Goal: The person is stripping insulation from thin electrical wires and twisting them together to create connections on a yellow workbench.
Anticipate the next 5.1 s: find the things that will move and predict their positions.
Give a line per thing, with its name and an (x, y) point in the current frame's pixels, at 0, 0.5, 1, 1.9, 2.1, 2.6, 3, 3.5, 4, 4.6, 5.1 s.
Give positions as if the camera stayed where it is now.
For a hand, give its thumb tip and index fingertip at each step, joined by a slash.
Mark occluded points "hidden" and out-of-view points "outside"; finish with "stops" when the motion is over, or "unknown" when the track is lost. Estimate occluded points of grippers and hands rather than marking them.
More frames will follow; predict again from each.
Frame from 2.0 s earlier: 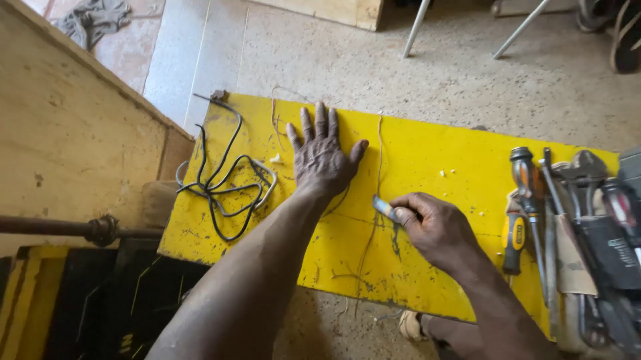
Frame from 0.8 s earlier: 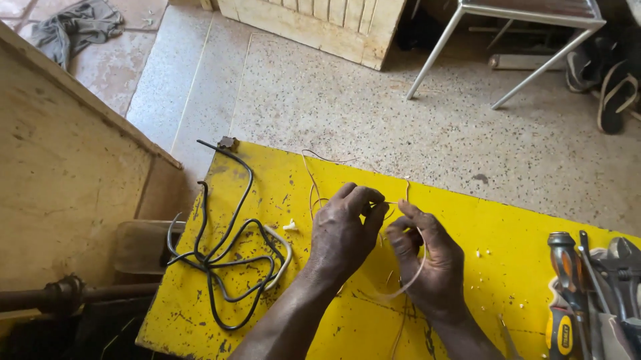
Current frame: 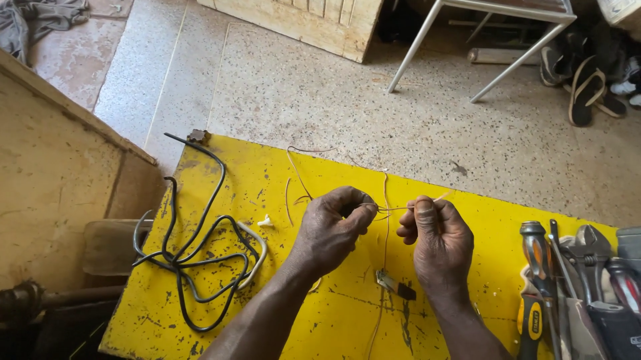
small metal cutting blade: (395, 285) (395, 285) (395, 285) (395, 285) (387, 281) (409, 228) (390, 219) (392, 216) (414, 204) (421, 208) (418, 207)
thin curled copper wire: (396, 208) (432, 199) (394, 181) (350, 243) (349, 252) (375, 203) (382, 211) (385, 211) (390, 212) (396, 220) (394, 216)
left hand: (370, 209)/(373, 216) (363, 201)/(380, 211) (377, 217)/(380, 200) (344, 187)/(359, 177) (358, 194)/(369, 186) (375, 212)/(376, 208) (377, 219)/(382, 213) (390, 215)/(389, 218) (388, 219)/(389, 224) (393, 225)/(390, 226) (389, 218)/(385, 222)
right hand: (422, 201)/(410, 210) (426, 198)/(414, 208) (413, 209)/(410, 211) (400, 244)/(405, 237) (392, 296)/(402, 274) (409, 234)/(417, 235) (399, 232)/(404, 223) (393, 228)/(400, 213) (419, 215)/(412, 214) (413, 221)/(402, 221) (407, 221)/(398, 219)

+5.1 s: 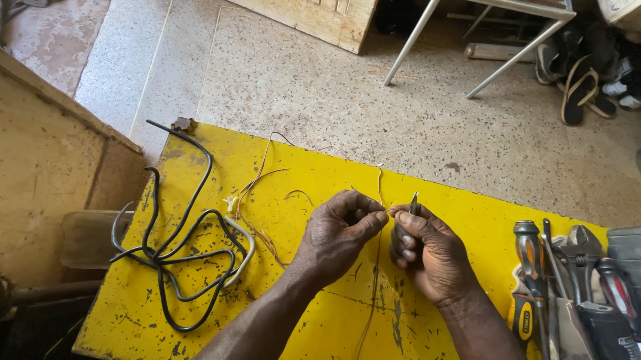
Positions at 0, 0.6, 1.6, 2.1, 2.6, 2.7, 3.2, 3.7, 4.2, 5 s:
small metal cutting blade: (414, 204) (416, 211) (413, 218) (428, 210) (425, 210) (424, 210) (426, 209) (439, 205) (429, 213) (414, 218)
thin curled copper wire: (389, 213) (386, 215) (361, 245) (389, 215) (390, 215) (390, 215) (382, 217) (379, 218) (389, 223) (381, 227)
left hand: (384, 215)/(379, 218) (385, 217)/(380, 216) (379, 210)/(381, 210) (387, 223)/(383, 209) (385, 221)/(383, 219) (383, 221)/(382, 218) (380, 210)/(377, 213) (371, 204)/(367, 208) (380, 227)/(381, 229) (381, 215)/(378, 222)
right hand: (402, 218)/(393, 215) (392, 227)/(396, 219) (394, 232)/(401, 236) (407, 220)/(414, 223) (408, 220)/(399, 215) (405, 221)/(400, 218) (407, 221)/(403, 220) (419, 215)/(416, 214) (408, 224)/(404, 219) (388, 226)/(387, 228)

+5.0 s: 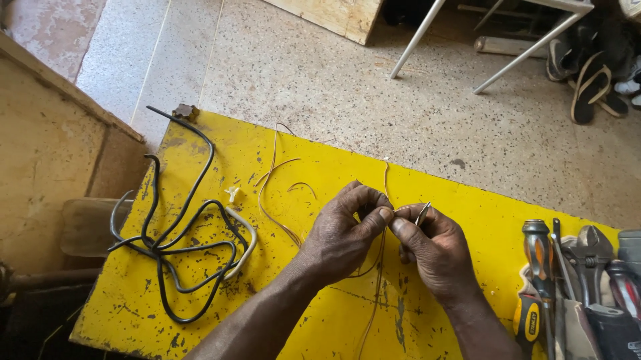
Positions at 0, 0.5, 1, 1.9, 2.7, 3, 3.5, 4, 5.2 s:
small metal cutting blade: (423, 214) (426, 209) (424, 208) (421, 206) (432, 204) (435, 202) (443, 200) (436, 207) (450, 203)
thin curled copper wire: (389, 222) (390, 222) (391, 211) (396, 237) (403, 212) (399, 233) (407, 230) (392, 212) (402, 221)
left hand: (389, 210)/(386, 217) (381, 203)/(379, 210) (390, 211)/(392, 200) (388, 220)/(385, 213) (392, 224)/(401, 206) (372, 199)/(372, 200) (393, 217)/(382, 247) (395, 220)/(389, 217) (394, 201)/(372, 233)
right hand: (396, 221)/(394, 223) (400, 215)/(400, 214) (400, 215)/(391, 215) (409, 216)/(398, 223) (413, 213)/(411, 217) (417, 214)/(411, 219) (426, 208)/(419, 210) (409, 217)/(402, 202) (424, 206)/(418, 208)

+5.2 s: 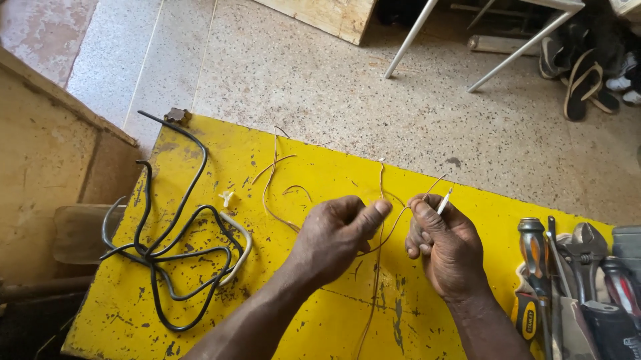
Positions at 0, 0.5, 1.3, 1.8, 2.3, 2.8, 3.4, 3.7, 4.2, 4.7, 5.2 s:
small metal cutting blade: (444, 203) (418, 213) (530, 202) (530, 201) (622, 223) (514, 217) (470, 205) (450, 199) (420, 223) (398, 260) (470, 212)
thin curled copper wire: (397, 222) (381, 226) (409, 212) (397, 209) (411, 184) (382, 251) (353, 173) (341, 193) (375, 184) (364, 229) (388, 202)
left hand: (388, 203)/(366, 235) (375, 199)/(386, 221) (299, 166)/(309, 189) (284, 150)/(298, 175) (233, 145)/(238, 167) (250, 151)/(260, 182) (228, 150)/(246, 174) (167, 128)/(193, 151) (332, 197)/(328, 137) (332, 209)/(375, 184) (363, 205)/(351, 203)
right hand: (418, 206)/(412, 208) (398, 217)/(383, 220) (502, 199)/(490, 210) (502, 194)/(489, 203) (572, 215)/(575, 222) (500, 214)/(501, 212) (403, 202)/(400, 212) (441, 198)/(432, 212) (405, 220)/(401, 228) (390, 263)/(393, 279) (453, 216)/(443, 231)

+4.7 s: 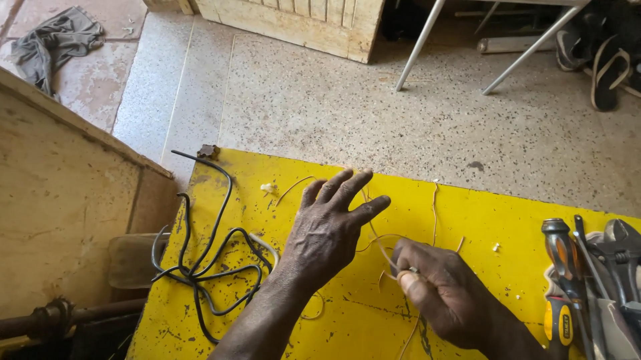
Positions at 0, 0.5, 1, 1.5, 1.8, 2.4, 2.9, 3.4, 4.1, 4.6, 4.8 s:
small metal cutting blade: (414, 271) (483, 220) (522, 205) (552, 200) outside outside (520, 212) (385, 230) (470, 207) stops
thin curled copper wire: (379, 243) (401, 216) (416, 227) (426, 239) (423, 226) (419, 225) (420, 234) (366, 218) (405, 198) (405, 199) (414, 226)
left hand: (349, 226)/(387, 200) (377, 220)/(366, 219) (421, 243)/(413, 245) (418, 267)/(420, 269) (335, 201)/(342, 202) (113, 182)/(127, 182) (223, 195)/(208, 140) (342, 217)/(342, 178) (362, 203)/(364, 199) (354, 201)/(360, 194) (373, 216)/(377, 208)
right hand: (405, 274)/(410, 289) (465, 225)/(458, 240) (503, 210)/(502, 225) (522, 203)/(525, 220) (599, 212)/(601, 225) (623, 204)/(615, 225) (502, 208)/(501, 202) (379, 234)/(383, 204) (456, 198)/(457, 229) (460, 200)/(465, 219) (455, 201)/(456, 200)

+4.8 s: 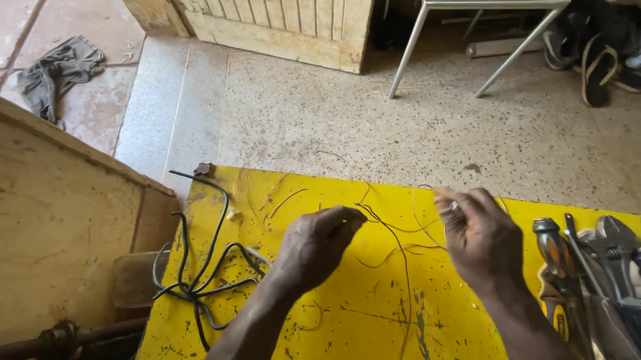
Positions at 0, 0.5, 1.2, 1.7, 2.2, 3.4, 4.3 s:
small metal cutting blade: (457, 209) (392, 237) (401, 240) (393, 246) (435, 218) (397, 249) (454, 219)
thin curled copper wire: (401, 229) (366, 212) (355, 205) (365, 218) (374, 210) (364, 205) (307, 182)
thin copper wire with white tip: (407, 272) (401, 292) (390, 287) (364, 284) (410, 278) (401, 320) (454, 285)
left hand: (360, 223)/(364, 214) (374, 232)/(371, 223) (359, 214)/(359, 221) (362, 220)/(365, 224) (364, 227)/(369, 216) (366, 230)/(359, 241) (276, 199)/(283, 199)
right hand: (438, 202)/(441, 202) (379, 235)/(377, 228) (373, 237)/(385, 236) (366, 244)/(363, 236) (414, 208)/(408, 215) (380, 246)/(393, 256) (441, 215)/(461, 240)

